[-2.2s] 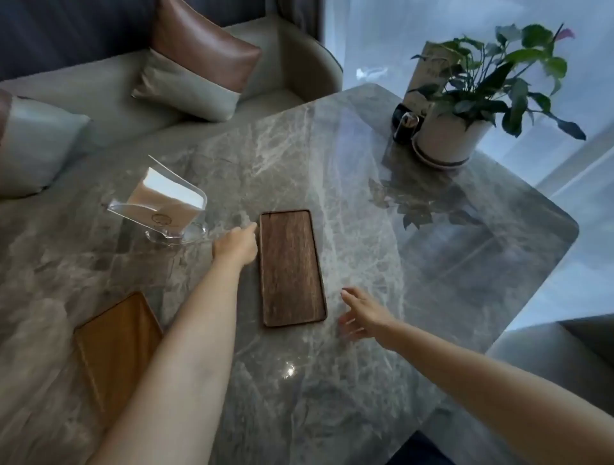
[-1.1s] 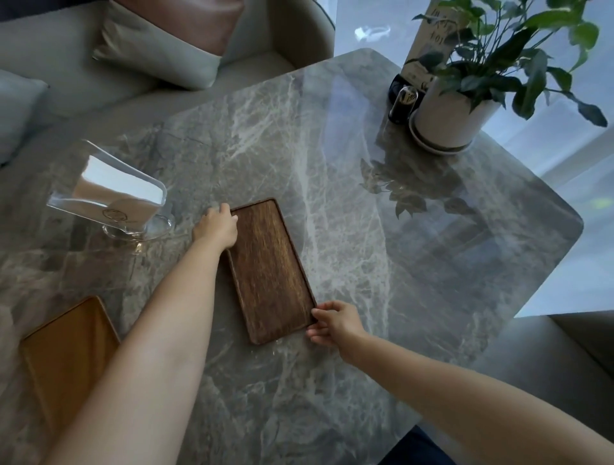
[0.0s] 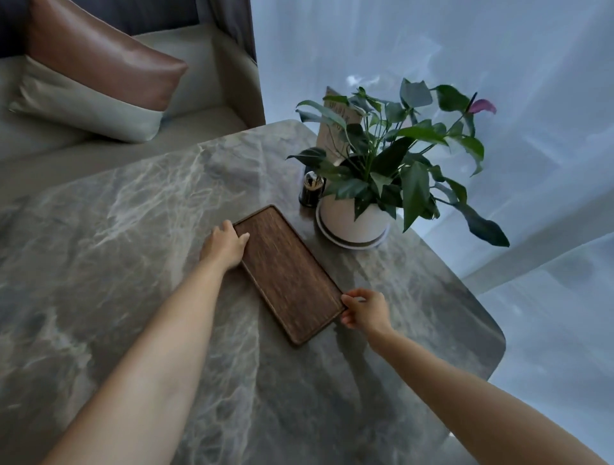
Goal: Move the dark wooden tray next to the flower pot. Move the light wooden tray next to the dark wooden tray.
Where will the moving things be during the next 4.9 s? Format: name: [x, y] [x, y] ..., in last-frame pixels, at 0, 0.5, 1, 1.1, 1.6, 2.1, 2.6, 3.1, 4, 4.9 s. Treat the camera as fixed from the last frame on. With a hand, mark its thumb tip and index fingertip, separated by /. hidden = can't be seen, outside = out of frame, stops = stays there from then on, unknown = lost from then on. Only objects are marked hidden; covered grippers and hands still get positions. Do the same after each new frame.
dark wooden tray: [288, 274] [307, 257] [308, 254] [306, 254] [299, 253] stops
left hand: [245, 232]/[226, 231] [265, 223]/[247, 220] [262, 223]/[245, 210] [256, 226]/[238, 208] [169, 261]/[151, 228] outside outside outside outside outside
right hand: [344, 296]/[342, 299] [359, 274]/[355, 277] [358, 269]/[357, 269] [358, 265]/[360, 259] [267, 237]/[289, 199] outside outside outside outside [64, 406]/[62, 426]

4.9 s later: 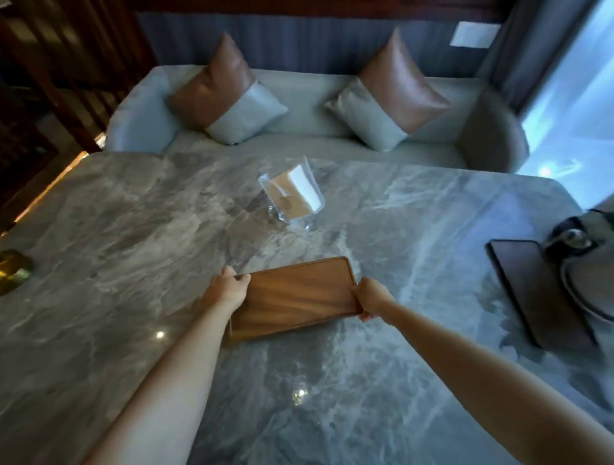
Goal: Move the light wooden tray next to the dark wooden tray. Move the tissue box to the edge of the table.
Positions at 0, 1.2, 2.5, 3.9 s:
light wooden tray: [293, 298] [472, 297] [482, 297] [482, 297]
left hand: [245, 273]/[235, 281] [476, 248]/[469, 230] [428, 205]/[430, 174] [275, 177]/[261, 169]
right hand: [361, 287]/[360, 297] [496, 349]/[490, 355] [494, 236]/[506, 236] [299, 200]/[318, 171]

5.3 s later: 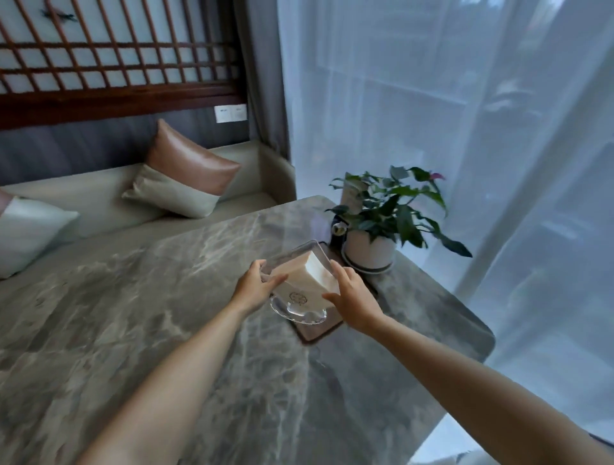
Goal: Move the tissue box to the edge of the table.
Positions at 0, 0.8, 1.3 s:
clear acrylic tissue box: [302, 283] [452, 286] [468, 296]
left hand: [286, 273]/[265, 260] [449, 271]/[425, 257] [466, 278]/[441, 264]
right hand: [322, 293]/[331, 257] [475, 297]/[485, 276] [491, 306]/[504, 287]

